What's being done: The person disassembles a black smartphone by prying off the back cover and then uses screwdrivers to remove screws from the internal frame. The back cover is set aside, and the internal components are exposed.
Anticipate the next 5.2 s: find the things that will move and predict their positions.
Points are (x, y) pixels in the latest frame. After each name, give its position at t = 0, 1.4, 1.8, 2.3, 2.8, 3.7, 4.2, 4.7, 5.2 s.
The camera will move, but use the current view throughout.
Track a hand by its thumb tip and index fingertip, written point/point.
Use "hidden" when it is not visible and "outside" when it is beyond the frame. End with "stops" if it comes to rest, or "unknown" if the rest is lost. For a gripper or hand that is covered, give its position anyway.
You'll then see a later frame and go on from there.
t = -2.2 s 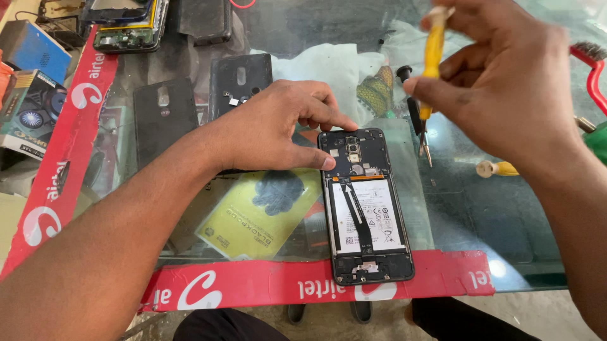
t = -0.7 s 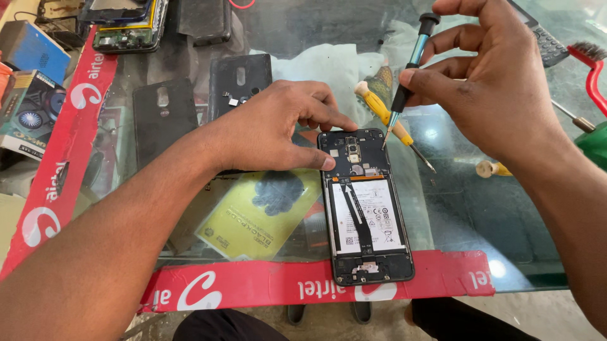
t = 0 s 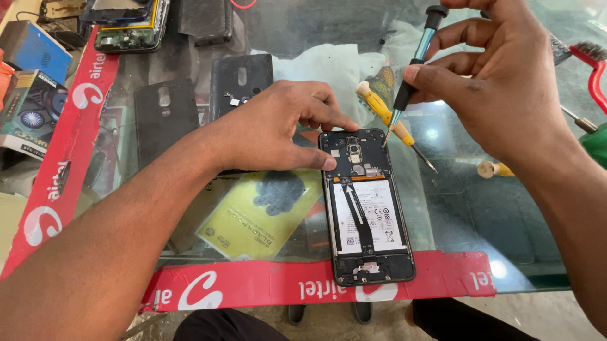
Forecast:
yellow screwdriver with white cap: (391, 119) (391, 119) (391, 119) (391, 119) (391, 119) (407, 64) (404, 73) stops
black and teal precision screwdriver: (411, 78) (428, 53) (428, 55) (432, 108) (427, 113) (415, 127) stops
left hand: (327, 169)/(356, 132) (248, 94)/(251, 93) (257, 90)/(259, 86) (317, 130)/(329, 109) (318, 135)/(350, 114) (325, 148)/(351, 131) stops
right hand: (415, 70)/(443, 4) (436, 47)/(450, 27) (439, 49)/(453, 26) (420, 102)/(425, 59) (396, 123)/(395, 88) (403, 77)/outside (395, 97)/(427, 10) (398, 98)/(429, 5) (391, 117)/(432, 13)

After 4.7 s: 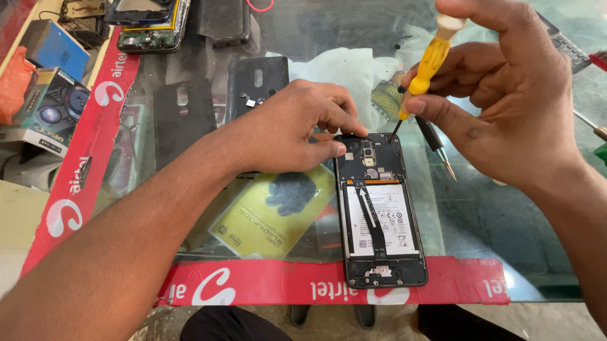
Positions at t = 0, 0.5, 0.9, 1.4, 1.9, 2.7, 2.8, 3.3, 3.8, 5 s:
yellow screwdriver with white cap: (421, 81) (422, 83) (427, 87) (436, 86) (441, 85) (443, 83) (444, 86) (447, 87) (446, 87) (414, 140)
right hand: (413, 104)/(448, 14) (405, 122)/(450, 21) (407, 124)/(449, 24) (412, 112)/(454, 11) (415, 106)/(464, 8) (421, 107)/(466, 13) (416, 108)/(456, 21) (421, 104)/(460, 19) (417, 106)/(465, 8) (422, 114)/(426, 80)

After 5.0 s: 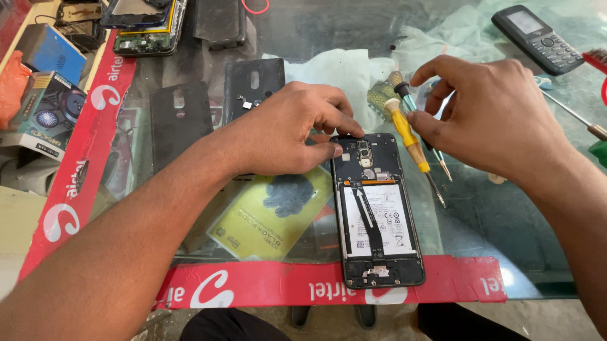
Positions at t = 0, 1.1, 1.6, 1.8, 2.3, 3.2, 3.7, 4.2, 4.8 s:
black and teal precision screwdriver: (422, 128) (431, 77) (433, 74) (434, 74) (432, 64) (439, 67) (464, 59) (434, 128) (428, 140)
left hand: (333, 153)/(362, 135) (336, 152)/(363, 135) (336, 152)/(362, 135) (336, 152)/(361, 137) (356, 149)/(368, 121) (267, 95)/(269, 93) (314, 108)/(327, 95) (327, 169)/(372, 117) (328, 174)/(362, 127)
right hand: (418, 114)/(420, 80) (438, 64)/(461, 11) (436, 65)/(459, 11) (435, 64)/(459, 12) (445, 52)/outside (455, 55)/(475, 9) (482, 51)/(503, 7) (431, 104)/(424, 74) (403, 133)/(402, 95)

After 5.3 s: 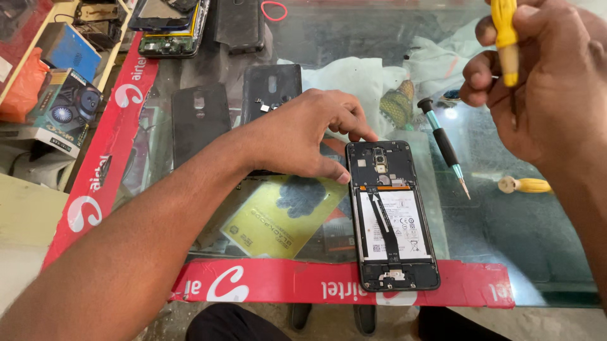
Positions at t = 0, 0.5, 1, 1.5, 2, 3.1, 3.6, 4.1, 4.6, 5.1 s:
yellow screwdriver with white cap: (506, 38) (428, 69) (396, 89) (392, 96) (380, 98) (390, 99) (393, 93) (399, 96) (401, 98) (393, 96)
left hand: (343, 177)/(378, 143) (340, 177)/(361, 142) (342, 172)/(357, 144) (341, 172)/(355, 143) (348, 170)/(351, 146) (350, 173)/(355, 145) stops
right hand: (522, 11)/(492, 22) (435, 47)/(415, 80) (394, 88)/(409, 50) (382, 97)/(428, 34) (365, 120)/(409, 37) (380, 120)/(408, 33) (386, 109)/(423, 16) (391, 116)/(427, 29) (384, 118)/(412, 29) (377, 115)/(421, 32)

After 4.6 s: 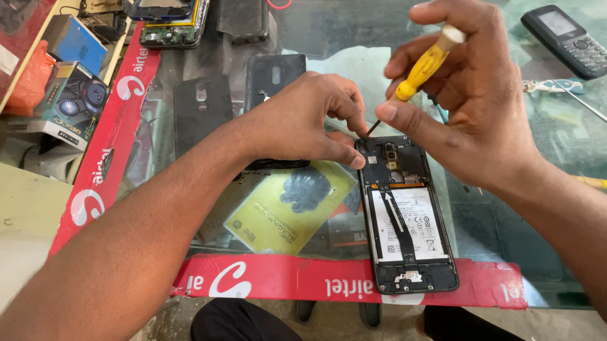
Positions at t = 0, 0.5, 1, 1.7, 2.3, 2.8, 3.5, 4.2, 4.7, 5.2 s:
yellow screwdriver with white cap: (409, 87) (400, 84) (418, 87) (430, 83) (454, 75) (419, 122) stops
black and teal precision screwdriver: (442, 108) (442, 108) (442, 108) (442, 108) (442, 108) (442, 108) (437, 65) (415, 74) (421, 66) (438, 48)
left hand: (356, 165)/(361, 138) (356, 168)/(361, 139) (355, 166)/(361, 138) (355, 165)/(362, 137) (356, 167)/(365, 137) (354, 166)/(364, 138) (356, 166)/(366, 137) (355, 165)/(364, 136) (358, 156)/(362, 134) (311, 88)/(310, 81)
right hand: (390, 109)/(422, 13) (383, 106)/(430, 15) (402, 103)/(444, 24) (411, 86)/(461, 15) (426, 79)/(453, 23) (425, 88)/(444, 68) (465, 8)/(460, 3) (439, 27)/(437, 17) (450, 19)/(445, 9) (481, 0)/(468, 4)

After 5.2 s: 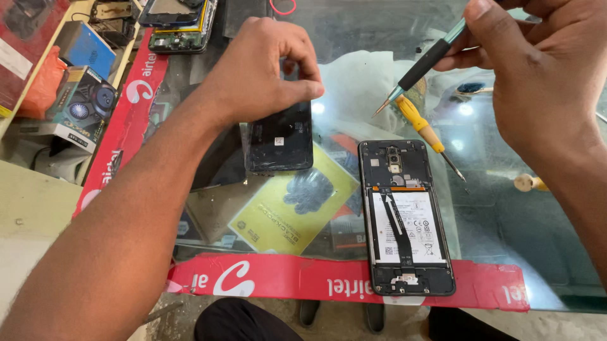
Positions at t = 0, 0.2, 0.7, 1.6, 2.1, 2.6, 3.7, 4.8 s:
yellow screwdriver with white cap: (421, 124) (421, 124) (421, 124) (413, 125) (442, 53) (410, 84) (413, 91) (410, 93)
black and teal precision screwdriver: (437, 52) (438, 53) (477, 48) (441, 131) (441, 131) (441, 131) hidden hidden
left hand: (314, 91)/(314, 85) (290, 100)/(286, 96) (317, 93)/(316, 85) (354, 158)/(375, 136) (354, 163)/(371, 140) (355, 166)/(368, 138) (354, 165)/(371, 140) (359, 166)/(369, 141)
right hand: (481, 6)/(468, 9) (478, 10)/(470, 10) outside/(485, 4) (407, 123)/(408, 91) (454, 34)/outside (415, 84)/(467, 34) (407, 91)/(455, 34) (404, 102)/(458, 37)

